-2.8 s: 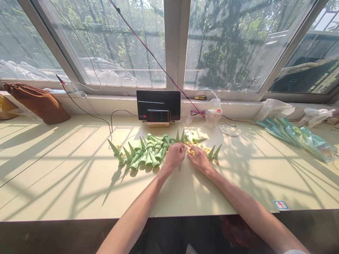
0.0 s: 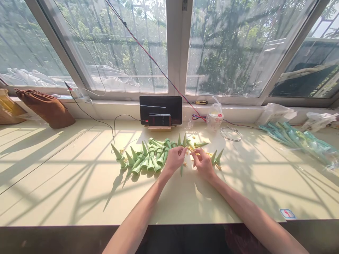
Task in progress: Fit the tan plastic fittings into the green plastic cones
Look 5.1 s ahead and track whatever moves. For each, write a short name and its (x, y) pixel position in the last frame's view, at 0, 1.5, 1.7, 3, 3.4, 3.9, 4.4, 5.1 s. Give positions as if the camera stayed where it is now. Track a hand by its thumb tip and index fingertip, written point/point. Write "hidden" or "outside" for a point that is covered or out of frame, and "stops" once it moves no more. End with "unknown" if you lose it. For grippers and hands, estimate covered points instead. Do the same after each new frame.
green plastic cone: (182, 167) (185, 159) (186, 157) (186, 158) (188, 159) (189, 160) stops
left hand: (187, 148)/(185, 156) (187, 149)/(187, 148) (188, 146)/(188, 145) (190, 146)/(188, 146) (191, 148)/(188, 148) stops

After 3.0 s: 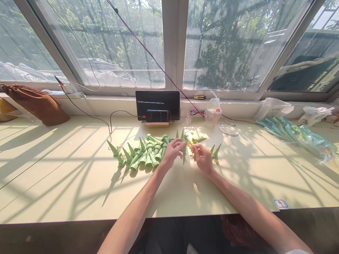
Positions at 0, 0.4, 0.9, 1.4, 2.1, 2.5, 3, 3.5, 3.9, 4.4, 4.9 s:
left hand: (187, 142)/(185, 142) (189, 144)/(186, 144) (189, 145)/(187, 145) (190, 144)/(188, 147) (191, 145)/(188, 145) (191, 146)/(188, 145) (189, 148)/(190, 147) (189, 147)/(189, 146) stops

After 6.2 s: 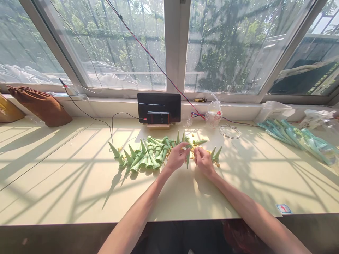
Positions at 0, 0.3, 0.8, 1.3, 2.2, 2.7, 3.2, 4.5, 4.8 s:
right hand: (195, 148)/(198, 158) (194, 148)/(194, 154) (194, 149)/(193, 152) (195, 148)/(197, 157) (193, 149)/(193, 151) (193, 150)/(194, 154) (195, 149)/(197, 157) (193, 150)/(193, 151) (192, 151)/(192, 152)

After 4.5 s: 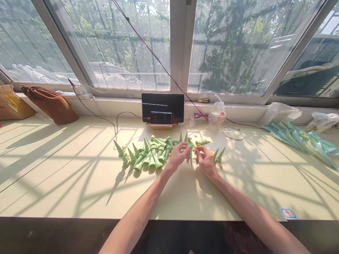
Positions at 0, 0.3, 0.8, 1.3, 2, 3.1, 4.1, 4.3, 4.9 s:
right hand: (196, 150)/(196, 151) (195, 151)/(195, 152) (195, 151)/(195, 153) (195, 150)/(196, 155) (196, 150)/(197, 156) (196, 149)/(196, 154) (197, 150)/(198, 158) (198, 150)/(199, 159) (195, 150)/(195, 154)

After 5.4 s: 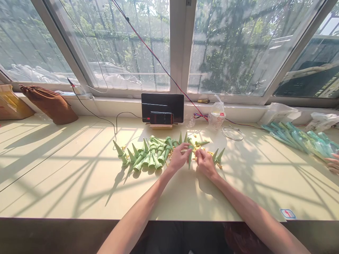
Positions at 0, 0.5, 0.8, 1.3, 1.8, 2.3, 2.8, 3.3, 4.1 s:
right hand: (197, 150)/(197, 158) (198, 149)/(200, 160) (197, 149)/(196, 157) (195, 150)/(195, 154) (196, 151)/(196, 156) (195, 149)/(198, 157) (195, 151)/(194, 155) (196, 150)/(197, 158) (192, 151)/(192, 150)

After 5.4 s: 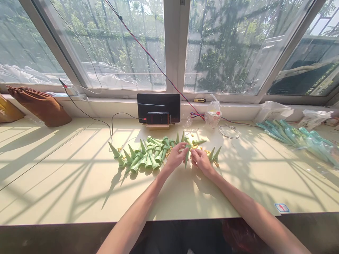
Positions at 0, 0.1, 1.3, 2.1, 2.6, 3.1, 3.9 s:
right hand: (191, 149)/(194, 158) (191, 149)/(193, 157) (194, 149)/(197, 159) (190, 150)/(190, 151) (190, 152)/(192, 156) stops

